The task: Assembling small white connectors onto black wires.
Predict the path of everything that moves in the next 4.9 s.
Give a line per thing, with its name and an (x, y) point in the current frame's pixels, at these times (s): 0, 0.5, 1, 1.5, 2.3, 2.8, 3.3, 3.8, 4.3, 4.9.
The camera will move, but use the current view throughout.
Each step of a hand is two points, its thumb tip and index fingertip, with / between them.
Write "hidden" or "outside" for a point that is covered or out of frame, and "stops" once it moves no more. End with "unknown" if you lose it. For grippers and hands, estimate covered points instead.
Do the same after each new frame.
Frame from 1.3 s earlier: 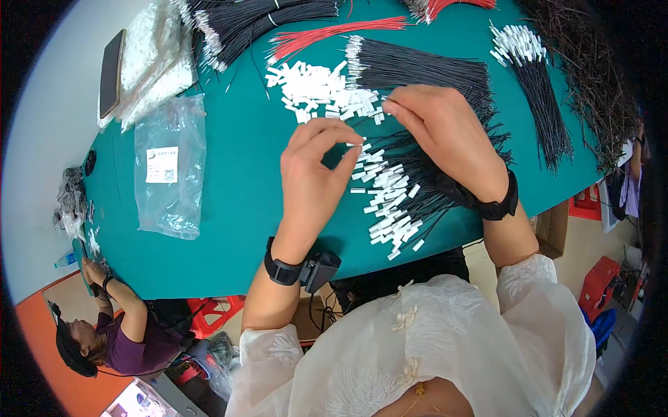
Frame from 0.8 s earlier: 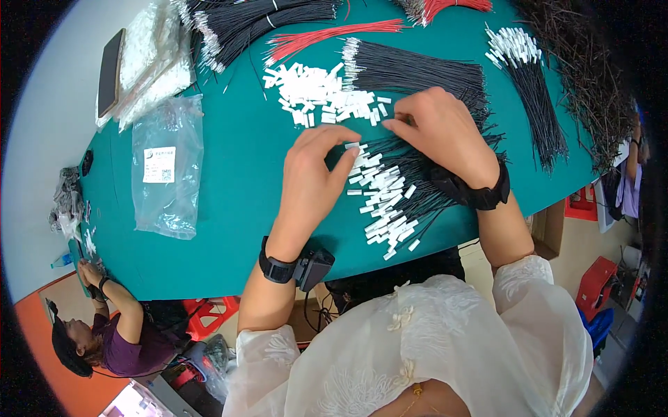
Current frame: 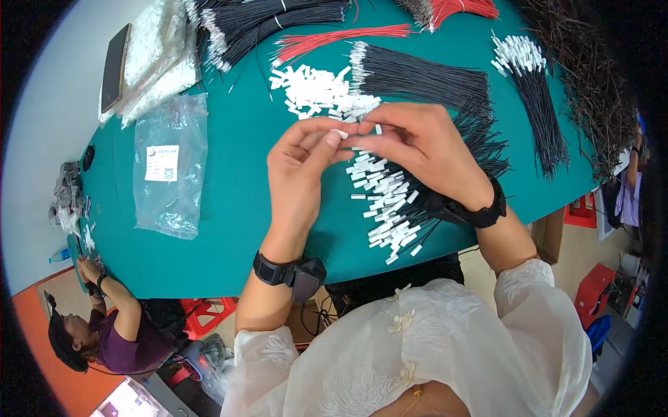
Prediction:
small white connector: (339, 133) (343, 136) (342, 131) (335, 133) (343, 135) (351, 140) (356, 143) (350, 137) hidden hidden
bunch of black wires with white connectors: (420, 188) (420, 188) (420, 188) (420, 188) (420, 188) (420, 188) (420, 188) (420, 188) (430, 192) (437, 199)
left hand: (342, 132)/(344, 121) (341, 138)/(341, 130) (342, 138)/(344, 115) (330, 133)/(330, 118) (331, 135)/(331, 130) (343, 143)/(337, 136) (349, 147)/(343, 142) (350, 140)/(345, 135) (372, 156)/(365, 135) (403, 236)/(387, 150)
right hand: (372, 139)/(376, 134) (372, 143)/(376, 138) (384, 129)/(386, 125) (379, 132)/(380, 127) (377, 136)/(381, 135) (378, 139)/(379, 133) (376, 143)/(377, 139) (392, 138)/(397, 128) (418, 176)/(405, 127) (446, 194)/(420, 142)

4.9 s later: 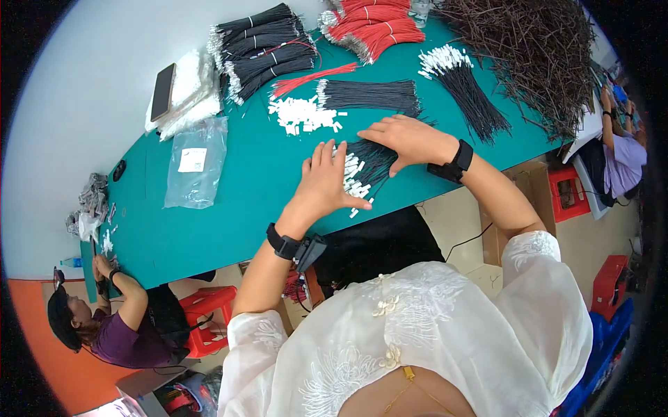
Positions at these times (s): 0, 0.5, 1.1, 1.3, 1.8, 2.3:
bunch of black wires with white connectors: (377, 163) (376, 161) (372, 162) (370, 160) (373, 164) (367, 145)
left hand: (367, 207)/(344, 143) (364, 184)/(350, 145) (358, 174)/(354, 167) (358, 172)/(353, 165) (361, 175)/(357, 167) (353, 149)/(348, 136)
right hand: (397, 172)/(365, 133) (395, 169)/(374, 145) (384, 163)/(380, 155) (384, 162)/(380, 154) (385, 165)/(382, 156) (374, 157)/(369, 144)

